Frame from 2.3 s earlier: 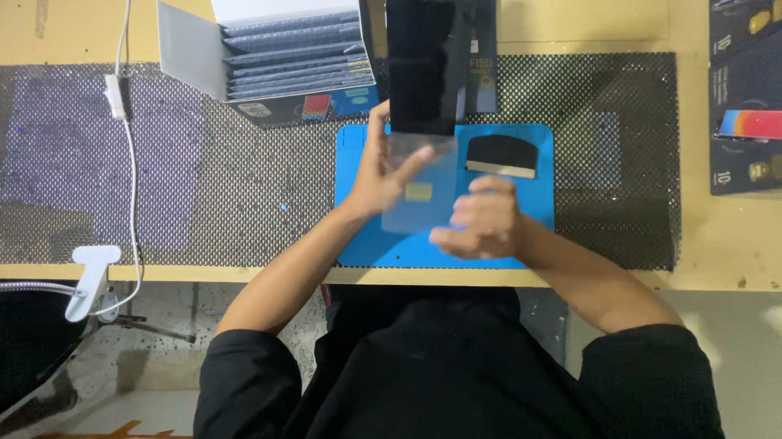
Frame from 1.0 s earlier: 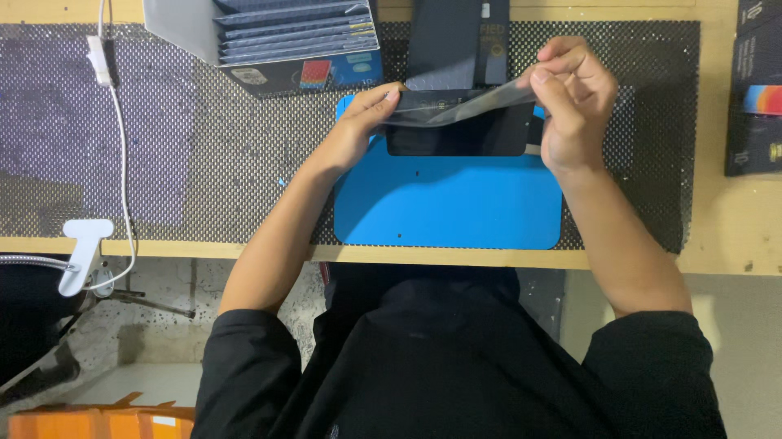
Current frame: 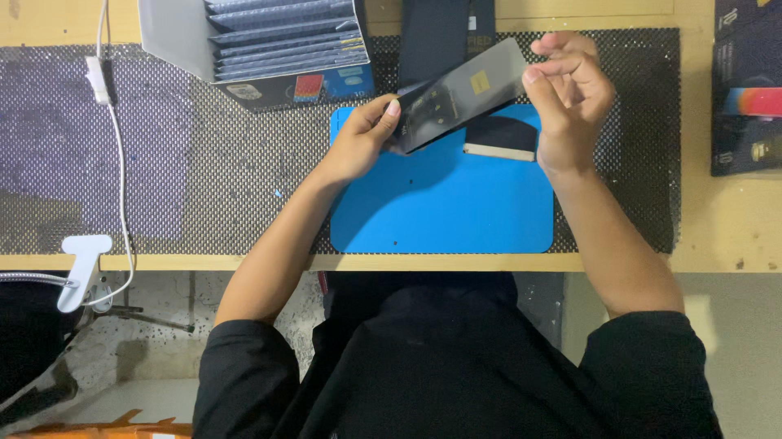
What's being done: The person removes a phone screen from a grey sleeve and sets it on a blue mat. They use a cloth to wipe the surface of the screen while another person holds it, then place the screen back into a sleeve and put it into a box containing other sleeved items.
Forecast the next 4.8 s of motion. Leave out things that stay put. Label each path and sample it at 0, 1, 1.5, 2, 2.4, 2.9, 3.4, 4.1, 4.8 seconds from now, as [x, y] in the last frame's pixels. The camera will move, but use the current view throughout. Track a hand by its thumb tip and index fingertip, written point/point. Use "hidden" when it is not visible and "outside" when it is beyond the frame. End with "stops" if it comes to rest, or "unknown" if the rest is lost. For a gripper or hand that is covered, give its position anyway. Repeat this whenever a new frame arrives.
black phone screen: [455, 102] [444, 67] [451, 104] [429, 175] [430, 181] [429, 183] [428, 180] [423, 193] [425, 183]
clear protective film with gold label: [464, 93] [446, 67] [451, 104] [429, 175] [430, 181] [429, 183] [428, 180] [423, 193] [425, 183]
black squeegee with pale cloth edge: [501, 139] [501, 139] [501, 139] [489, 137] [481, 136] [428, 193] [431, 200] [422, 183] [414, 169]
left hand: [399, 105]/[395, 129] [406, 117]/[413, 110] [428, 159]/[429, 137] [419, 134]/[426, 114] [424, 134]/[421, 127] [433, 134]/[433, 128] [444, 129]/[437, 133] [412, 106]/[409, 111] [396, 108]/[397, 116]
right hand: [529, 71]/[539, 79] [495, 82]/[480, 73] [483, 96]/[472, 102] [464, 148]/[466, 147] [497, 151]/[499, 119] [467, 199]/[459, 204] [443, 219]/[430, 217] [438, 135]/[425, 135] [418, 169]/[451, 145]

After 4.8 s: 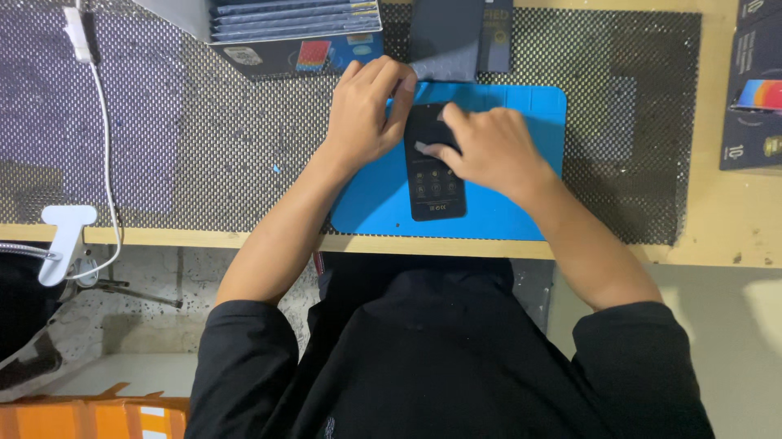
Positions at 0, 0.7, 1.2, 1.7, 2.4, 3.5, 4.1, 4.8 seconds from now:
black phone screen: [434, 165] [432, 149] [434, 157] [433, 161] [507, 83] [529, 76] [536, 66] [520, 30]
clear protective film with gold label: [434, 165] [432, 149] [434, 157] [433, 161] [507, 83] [529, 76] [536, 66] [520, 30]
black squeegee with pale cloth edge: [428, 149] [414, 172] [484, 144] [509, 154] stops
grey bubble sleeve: [445, 39] [445, 39] [445, 39] [445, 39] outside [475, 96] [461, 134] [453, 120]
left hand: [408, 81]/[407, 91] [411, 85]/[409, 94] [416, 94]/[409, 100] [413, 105]/[395, 121] [430, 97]/[449, 36] [435, 132]/[401, 140] [458, 155]/[457, 75] [437, 148]/[436, 79]
right hand: [424, 149]/[459, 125] [408, 183]/[435, 162] [470, 165]/[487, 145] [433, 135]/[450, 103] [543, 42]/[559, 1] [568, 40]/outside [575, 39]/outside [561, 22]/outside

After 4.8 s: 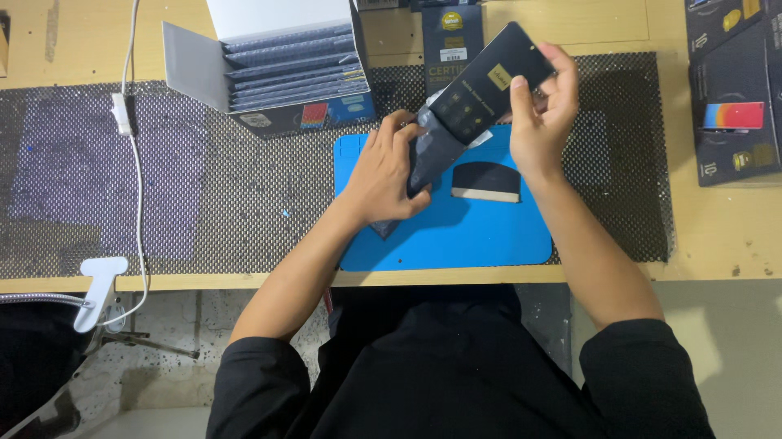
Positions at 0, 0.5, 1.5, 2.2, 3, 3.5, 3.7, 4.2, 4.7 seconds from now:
grey bubble sleeve: [425, 165] [410, 151] [406, 160] [288, 91] [307, 74] [315, 79] [321, 74] hidden hidden
grey bubble sleeve: [452, 49] [452, 49] [452, 49] [452, 49] [452, 49] [452, 49] [452, 49] [456, 64] [478, 50]
left hand: [428, 189]/[421, 130] [427, 172]/[398, 100] [418, 156]/[409, 126] [288, 84]/[277, 60] [296, 83]/[303, 40] [331, 76]/[324, 79] [325, 73]/[324, 59] [359, 97]/[359, 94] [420, 142]/[422, 129]
right hand: [522, 76]/[539, 47] [442, 137]/[435, 117] [455, 119]/[461, 92] [485, 102]/[461, 101] [467, 108]/[447, 120] [448, 121]/[437, 127] [448, 120]/[438, 128] [461, 115]/[481, 83] [496, 104]/[503, 98]

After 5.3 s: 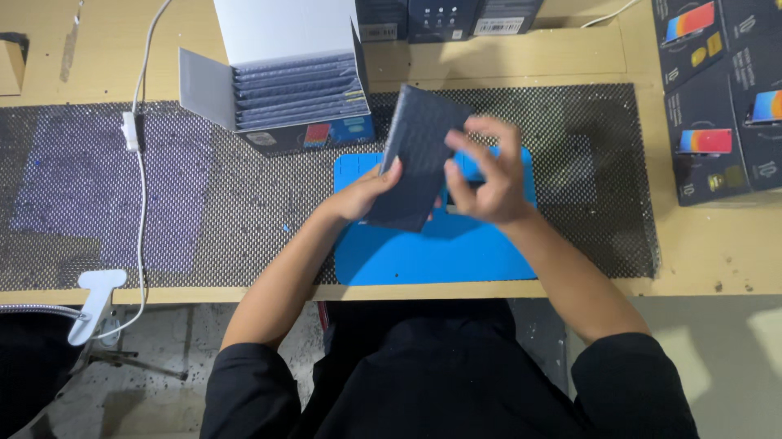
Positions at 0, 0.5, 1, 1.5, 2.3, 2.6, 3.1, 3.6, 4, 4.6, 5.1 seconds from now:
grey bubble sleeve: [417, 159] [410, 175] [418, 180] [415, 181] [397, 211] stops
left hand: [409, 170]/[439, 170] [401, 193]/[416, 183] [415, 194]/[427, 153] [413, 195]/[424, 153] [430, 202]/[422, 173] [434, 202]/[424, 170] [431, 195]/[418, 165] [429, 196]/[417, 165] [424, 196]/[412, 162] [429, 196]/[416, 161] [431, 199]/[417, 161]
right hand: [451, 160]/[446, 135] [454, 152]/[454, 143] [457, 143]/[460, 151] [468, 120]/[485, 156] [422, 170]/[433, 176] [428, 156]/[435, 164] [419, 194]/[418, 157] [420, 160]/[428, 162] [425, 148]/[429, 150] [416, 159]/[422, 161] [426, 141]/[432, 148]

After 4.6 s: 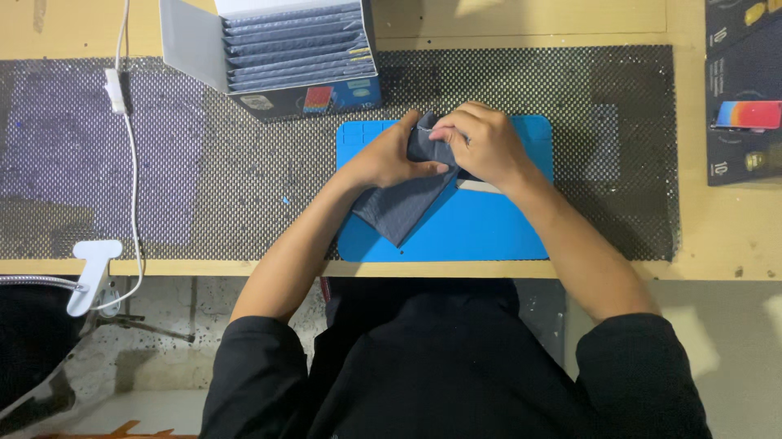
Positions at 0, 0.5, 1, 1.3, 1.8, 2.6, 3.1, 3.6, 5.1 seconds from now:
grey bubble sleeve: [407, 187] [404, 186] [402, 189] [419, 186] [432, 166] [425, 152] [428, 145] [430, 155] [449, 126]
left hand: [442, 171]/[430, 132] [444, 174]/[430, 131] [447, 167]/[436, 131] [437, 155]/[442, 138] [437, 146]/[443, 134] [418, 129]/[417, 101] [414, 123]/[415, 102] [413, 127]/[431, 91] [446, 180]/[431, 123]
right hand: [430, 130]/[436, 132] [441, 110]/[448, 118] [425, 146]/[428, 117] [437, 121]/[442, 122] [484, 78]/[480, 107] [478, 107]/[487, 111] [491, 87]/[485, 94] [474, 115]/[456, 113] [674, 27]/[663, 38]

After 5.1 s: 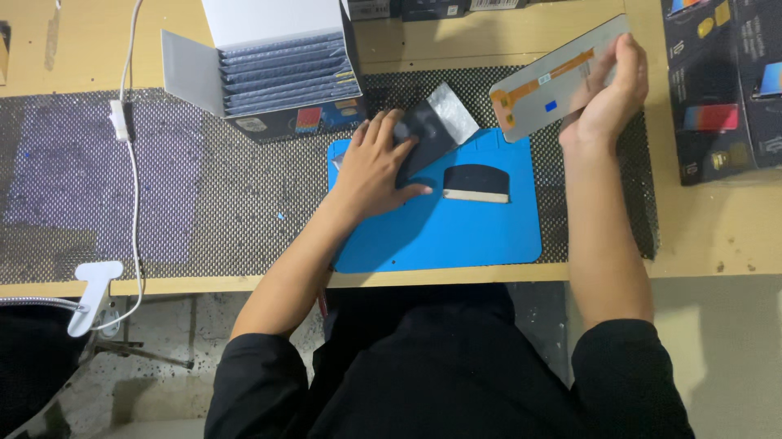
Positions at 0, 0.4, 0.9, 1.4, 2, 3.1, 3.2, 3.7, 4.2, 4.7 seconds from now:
grey bubble sleeve: [422, 138] [421, 136] [502, 109] stops
silver-backed phone screen with orange cable: [560, 80] [514, 109] [500, 121] [451, 147] [390, 112] [380, 114] [381, 114] [394, 119] [373, 108] [388, 116]
left hand: [430, 191]/[414, 139] [409, 177]/[402, 148] [403, 191]/[389, 180] [431, 172]/[434, 155] [404, 135]/[381, 126] [392, 136]/[395, 115] [393, 134]/[400, 117] [402, 144]/[403, 114] [400, 142]/[368, 99] [397, 151]/[373, 95]
right hand: [626, 44]/[618, 54] [565, 61]/[566, 66] [530, 69]/[532, 79] [463, 102]/[466, 104] [422, 154]/[419, 124] [413, 157]/[416, 156] [418, 149]/[413, 138] [425, 142]/[426, 141] [427, 156]/[421, 141] [451, 120]/[450, 87]

